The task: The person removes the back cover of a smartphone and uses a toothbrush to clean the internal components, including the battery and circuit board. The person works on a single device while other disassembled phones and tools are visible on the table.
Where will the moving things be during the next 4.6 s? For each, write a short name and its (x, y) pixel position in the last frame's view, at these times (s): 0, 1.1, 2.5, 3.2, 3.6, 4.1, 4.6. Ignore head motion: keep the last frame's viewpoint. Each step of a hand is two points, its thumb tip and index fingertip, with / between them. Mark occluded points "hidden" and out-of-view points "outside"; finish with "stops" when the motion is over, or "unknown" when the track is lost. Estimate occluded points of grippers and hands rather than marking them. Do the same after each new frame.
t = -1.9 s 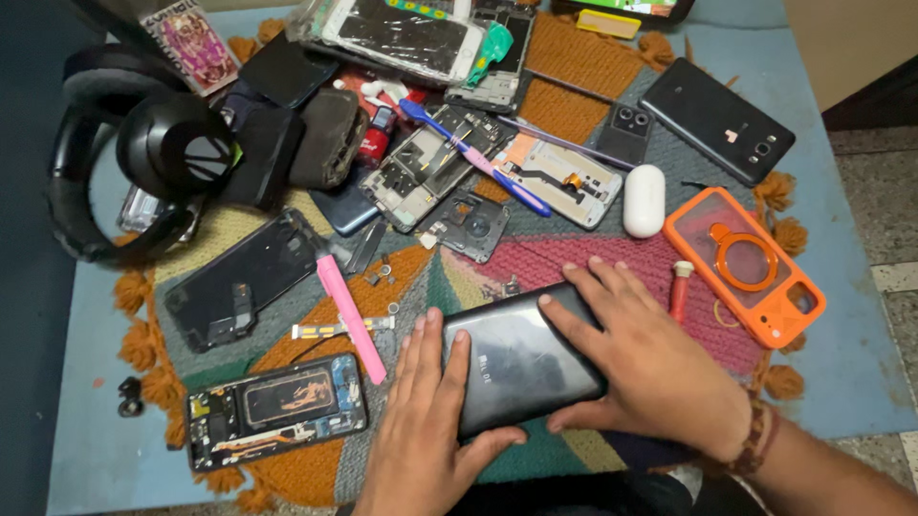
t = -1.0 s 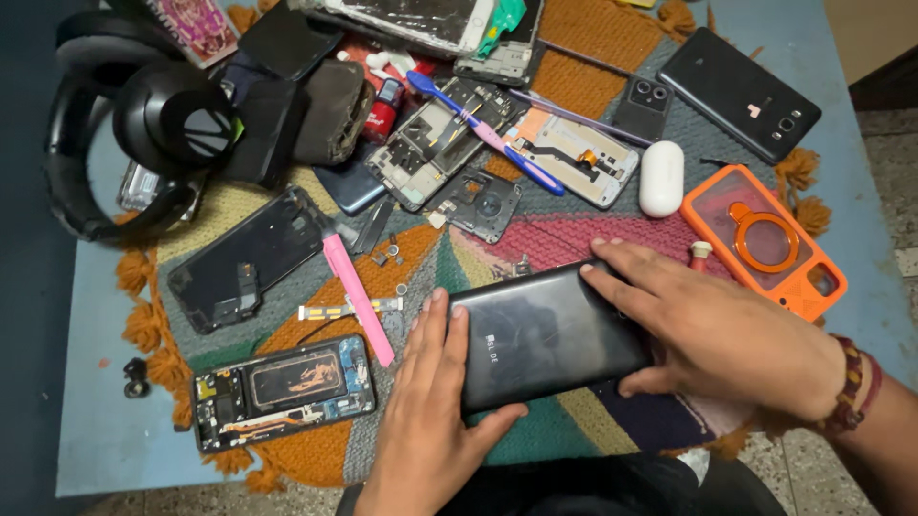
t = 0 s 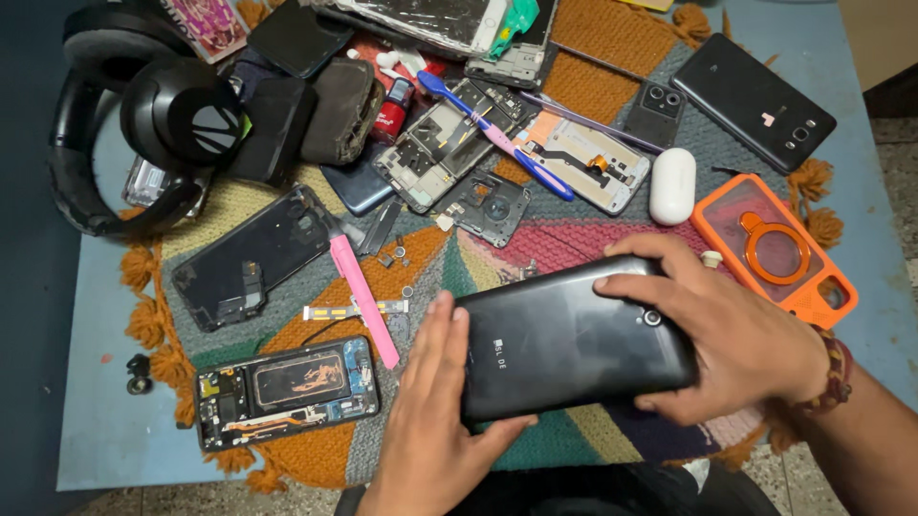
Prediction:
black smartphone body with battery and circuit board: (567, 340) (553, 334) (556, 366) stops
large black back cover: (569, 340) (533, 341) (528, 468) stops
red screwdriver with white cap: (710, 262) hidden (513, 335) hidden hidden hidden hidden
left hand: (527, 421)/(457, 308) (505, 441)/(409, 309) (498, 424)/(489, 385) (495, 433)/(484, 391) (482, 437)/(475, 393) (498, 427)/(485, 386) (495, 433)/(484, 390)
right hand: (647, 407)/(603, 280) (657, 371)/(629, 260) (534, 354)/(517, 289) (491, 407)/(485, 370) (474, 387)/(494, 359) (480, 363)/(495, 325) (508, 398)/(501, 371)

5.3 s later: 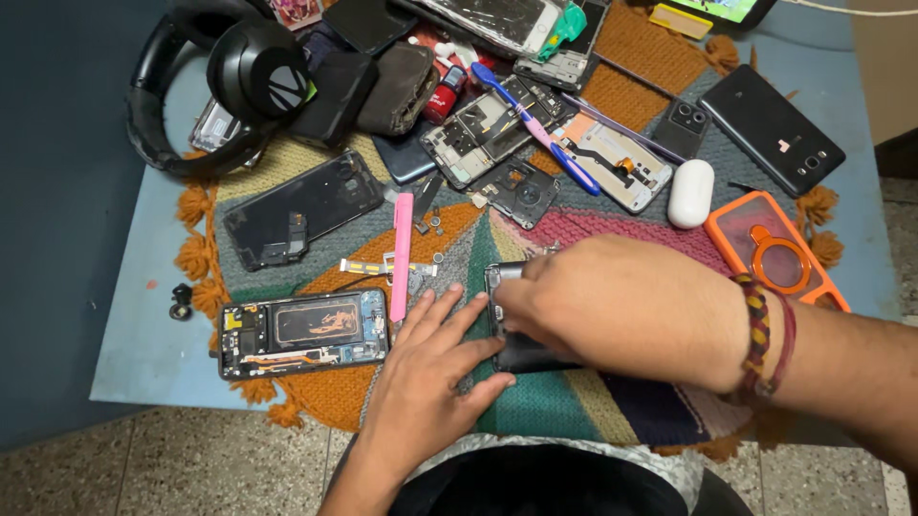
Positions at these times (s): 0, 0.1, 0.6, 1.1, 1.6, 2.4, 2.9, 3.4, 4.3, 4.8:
left hand: (508, 384)/(498, 345) (508, 384)/(498, 345) (506, 380)/(491, 327) (507, 379)/(487, 304) (506, 380)/(487, 301) (502, 381)/(481, 293) (503, 382)/(480, 292) (469, 366)/(483, 292) (481, 375)/(478, 295) (491, 377)/(478, 294)
right hand: (542, 329)/(547, 310) (524, 331)/(484, 307) (523, 355)/(473, 312) (529, 355)/(484, 310) (538, 341)/(537, 317) (537, 392)/(530, 360) (530, 387)/(535, 354) (532, 412)/(504, 381) (557, 400)/(521, 379) (555, 384)/(496, 354)

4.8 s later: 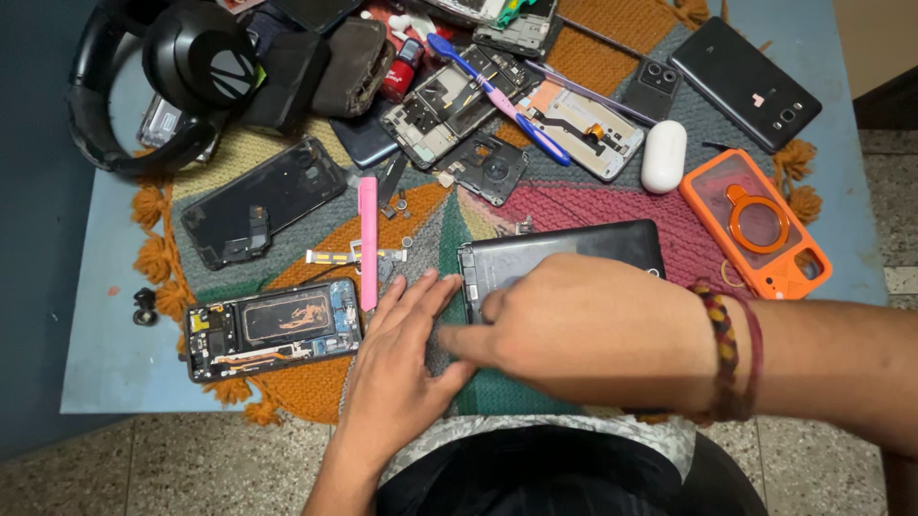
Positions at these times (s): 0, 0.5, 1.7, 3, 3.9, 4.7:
large black back cover: (565, 277) (565, 277) (565, 277) (579, 177) (598, 131) (598, 131)
red screwdriver with white cap: hidden hidden (652, 203) (629, 178) (737, 303) (718, 300)
left hand: (470, 362)/(451, 280) (477, 362)/(452, 279) (483, 362)/(466, 308) (481, 361)/(457, 285) (479, 360)/(470, 301) (485, 359)/(468, 298)
right hand: (530, 366)/(470, 339) (527, 363)/(480, 329) (658, 215)/(645, 251) (607, 251)/(647, 183) (693, 303)/(710, 326) (685, 315)/(707, 297)

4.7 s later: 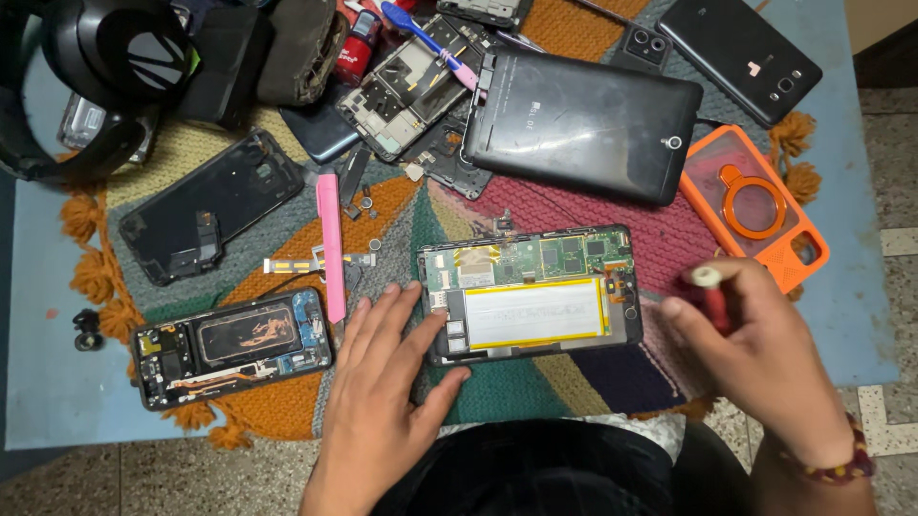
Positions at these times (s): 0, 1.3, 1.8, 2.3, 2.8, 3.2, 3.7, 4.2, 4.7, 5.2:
red screwdriver with white cap: (711, 300) hidden (656, 236) stops
blue and pink toothbrush: (462, 72) (462, 72) (462, 72) (453, 65) (635, 7) (614, 269) (606, 254) (594, 260) (568, 264) (556, 259)
right hand: (674, 304)/(697, 282) (519, 224)/(525, 217) (586, 74)/(583, 49) (438, 67)/(456, 55) (644, 1)/(637, 17) (632, 297)/(579, 266) (606, 289)/(559, 266) (599, 295)/(549, 272) (575, 297)/(520, 272) (566, 291)/(511, 271)

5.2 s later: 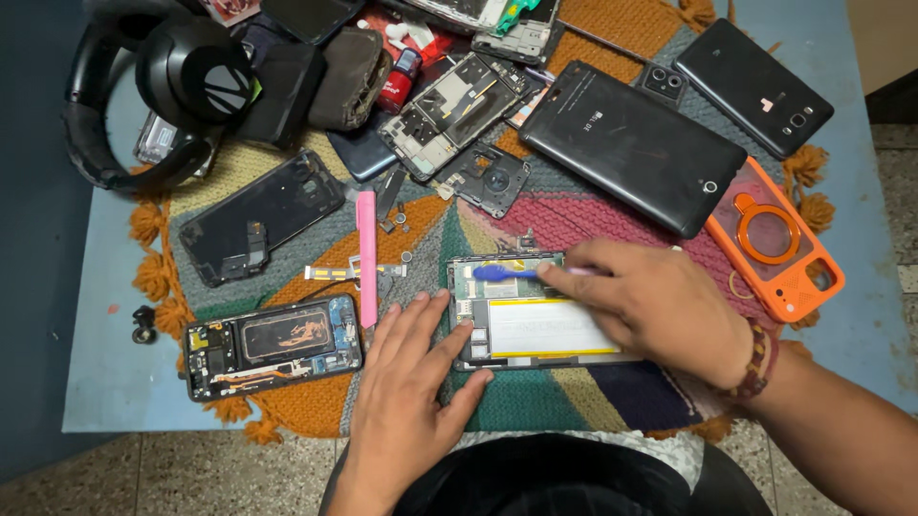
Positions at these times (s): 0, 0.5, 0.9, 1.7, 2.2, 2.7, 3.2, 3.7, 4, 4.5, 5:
blue and pink toothbrush: (581, 272) (575, 276) (573, 297) (662, 255) (641, 256) (666, 248) (634, 252) (638, 249) (631, 254) (635, 254) (660, 246)
right hand: (588, 304)/(537, 282) (582, 310)/(530, 283) (581, 318)/(530, 295) (651, 289)/(604, 265) (652, 280)/(607, 253) (662, 285)/(617, 259) (645, 278)/(597, 255) (646, 292)/(603, 262) (641, 286)/(596, 261) (656, 289)/(607, 263) (661, 275)/(614, 254)

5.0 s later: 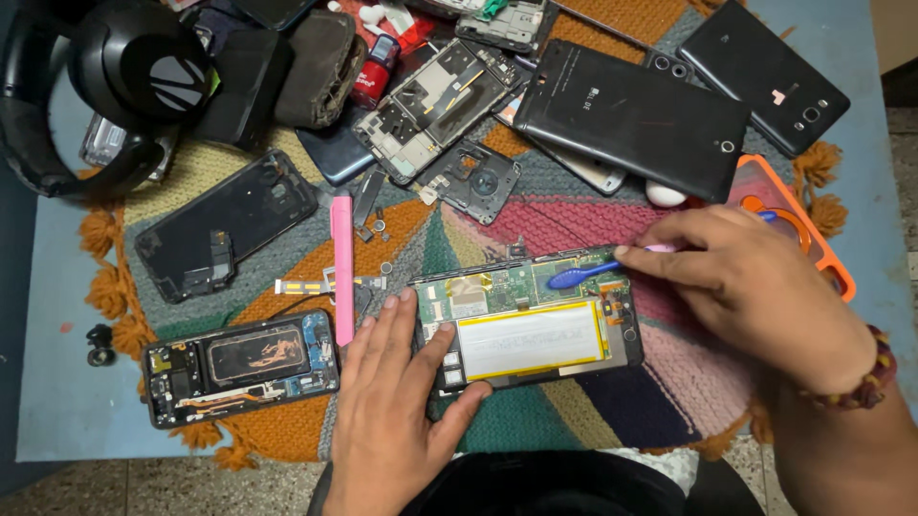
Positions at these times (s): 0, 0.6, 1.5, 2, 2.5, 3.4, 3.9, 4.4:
blue and pink toothbrush: (658, 251) (637, 249) (619, 263) (637, 252) (646, 250) (635, 260) (649, 251) (650, 251)
right hand: (658, 277)/(609, 256) (653, 280)/(601, 254) (642, 287)/(591, 261) (649, 282)/(596, 254) (645, 290)/(604, 256) (642, 291)/(594, 267) (647, 285)/(608, 256) (651, 281)/(612, 258)

